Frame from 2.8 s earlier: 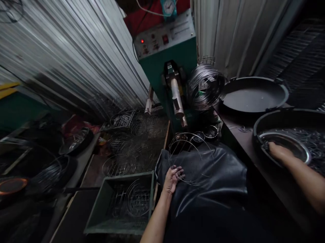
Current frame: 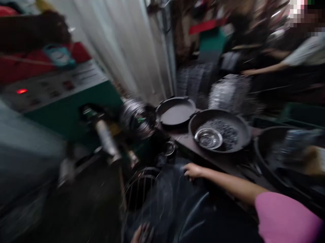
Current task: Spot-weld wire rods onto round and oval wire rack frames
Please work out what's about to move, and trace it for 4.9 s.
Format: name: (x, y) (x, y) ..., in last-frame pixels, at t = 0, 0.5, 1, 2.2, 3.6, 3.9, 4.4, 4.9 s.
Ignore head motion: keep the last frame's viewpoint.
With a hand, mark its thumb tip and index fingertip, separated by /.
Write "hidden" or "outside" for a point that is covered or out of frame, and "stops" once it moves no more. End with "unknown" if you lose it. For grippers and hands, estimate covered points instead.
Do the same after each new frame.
round wire rack: hidden hidden (149, 192) (131, 178) (136, 175) (130, 176) (127, 172) (119, 174)
first bunch of small wire pieces: hidden hidden hidden (183, 169) (183, 171) (171, 165) (141, 173) (140, 172)
right hand: (185, 177)/(184, 179) (191, 177)/(188, 178) (185, 172)/(180, 170) (182, 173)/(182, 171) (181, 172)/(182, 170) (168, 166)/(169, 165) (140, 177)/(141, 177) (137, 175)/(138, 175)

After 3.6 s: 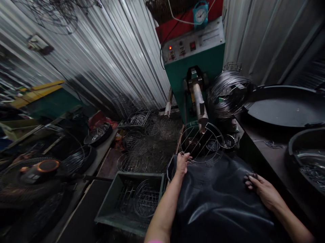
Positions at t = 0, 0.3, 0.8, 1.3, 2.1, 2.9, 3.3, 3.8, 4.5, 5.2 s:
round wire rack: (202, 143) (200, 141) (200, 136) (195, 133) (194, 131) (194, 131) (195, 132) (195, 132) stops
first bunch of small wire pieces: (250, 178) (244, 162) (211, 146) (212, 144) (208, 137) (206, 134) (232, 162) (232, 164) (208, 139) (207, 135)
left hand: (188, 153)/(184, 153) (186, 143)/(183, 147) (188, 137)/(183, 140) (182, 136)/(179, 140) (183, 132)/(178, 136) stops
right hand: (247, 177)/(247, 176) (240, 160)/(239, 160) (210, 147)/(208, 148) (209, 144)/(207, 145) (205, 138)/(205, 139) (205, 135)/(205, 137) (231, 161)/(229, 160) (230, 163)/(234, 166) (205, 140)/(204, 141) (205, 135)/(204, 137)

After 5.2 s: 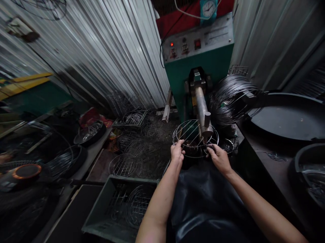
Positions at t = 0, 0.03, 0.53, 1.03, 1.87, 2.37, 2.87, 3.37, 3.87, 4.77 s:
round wire rack: (196, 138) (196, 139) (196, 140) (192, 145) (193, 143) (195, 142) stops
first bunch of small wire pieces: (209, 146) (209, 147) (232, 176) (234, 176) (232, 174) (210, 154) (210, 151) (208, 148) (221, 162) (210, 152)
left hand: (184, 139)/(179, 144) (184, 139)/(179, 144) (178, 133)/(176, 137) (178, 146)/(174, 148) (180, 147)/(175, 150) (184, 144)/(176, 145) (184, 142)/(178, 144) (183, 140)/(177, 143) (182, 136)/(179, 141) (181, 139)/(176, 144)
right hand: (207, 147)/(206, 148) (207, 147)/(206, 147) (230, 173)/(227, 171) (231, 178)/(231, 174) (230, 175)/(231, 175) (207, 156)/(207, 156) (208, 153)/(207, 153) (207, 149)/(206, 149) (222, 160)/(218, 157) (207, 153)/(206, 153)

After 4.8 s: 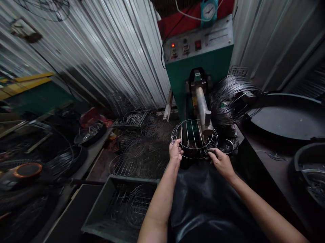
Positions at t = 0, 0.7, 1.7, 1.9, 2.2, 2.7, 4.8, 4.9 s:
first bunch of small wire pieces: (210, 151) (210, 150) (221, 153) (231, 179) (231, 177) (228, 170) (219, 154) (225, 162)
left hand: (181, 138)/(176, 143) (183, 138)/(178, 142) (178, 135)/(178, 140) (180, 131)/(178, 133) (179, 139)/(176, 142) (177, 143)/(173, 145) unknown
right hand: (208, 152)/(207, 152) (207, 150)/(207, 150) (222, 154)/(219, 151) (230, 178)/(226, 175) (230, 176)/(226, 175) (226, 174)/(226, 173) (219, 154)/(216, 152) (224, 160)/(221, 158)

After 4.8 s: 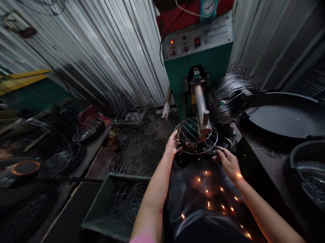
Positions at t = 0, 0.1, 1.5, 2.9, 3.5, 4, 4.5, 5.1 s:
round wire rack: hidden (196, 136) (195, 135) (193, 140) (193, 147) stops
first bunch of small wire pieces: (217, 151) (223, 159) (206, 144) hidden hidden hidden hidden hidden
right hand: (217, 151)/(214, 150) (222, 158)/(219, 155) (205, 144)/(202, 144) outside (313, 195)/(315, 193) (316, 192)/(322, 194) (321, 185)/outside unknown

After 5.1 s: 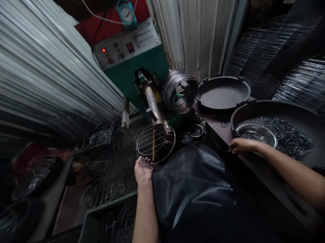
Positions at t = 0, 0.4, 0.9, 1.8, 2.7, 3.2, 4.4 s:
round wire rack: (156, 144) (155, 144) (155, 144) (155, 144) (155, 144) (154, 142) (156, 134)
second bunch of small wire pieces: hidden (213, 152) (193, 166) (189, 161) (216, 156) (202, 156) (169, 139)
left hand: (142, 157)/(143, 159) (151, 165)/(154, 165) (188, 167)/(192, 166) (188, 165)/(188, 165) (143, 149)/(143, 151) (145, 149)/(141, 154) (150, 141)/(144, 143)

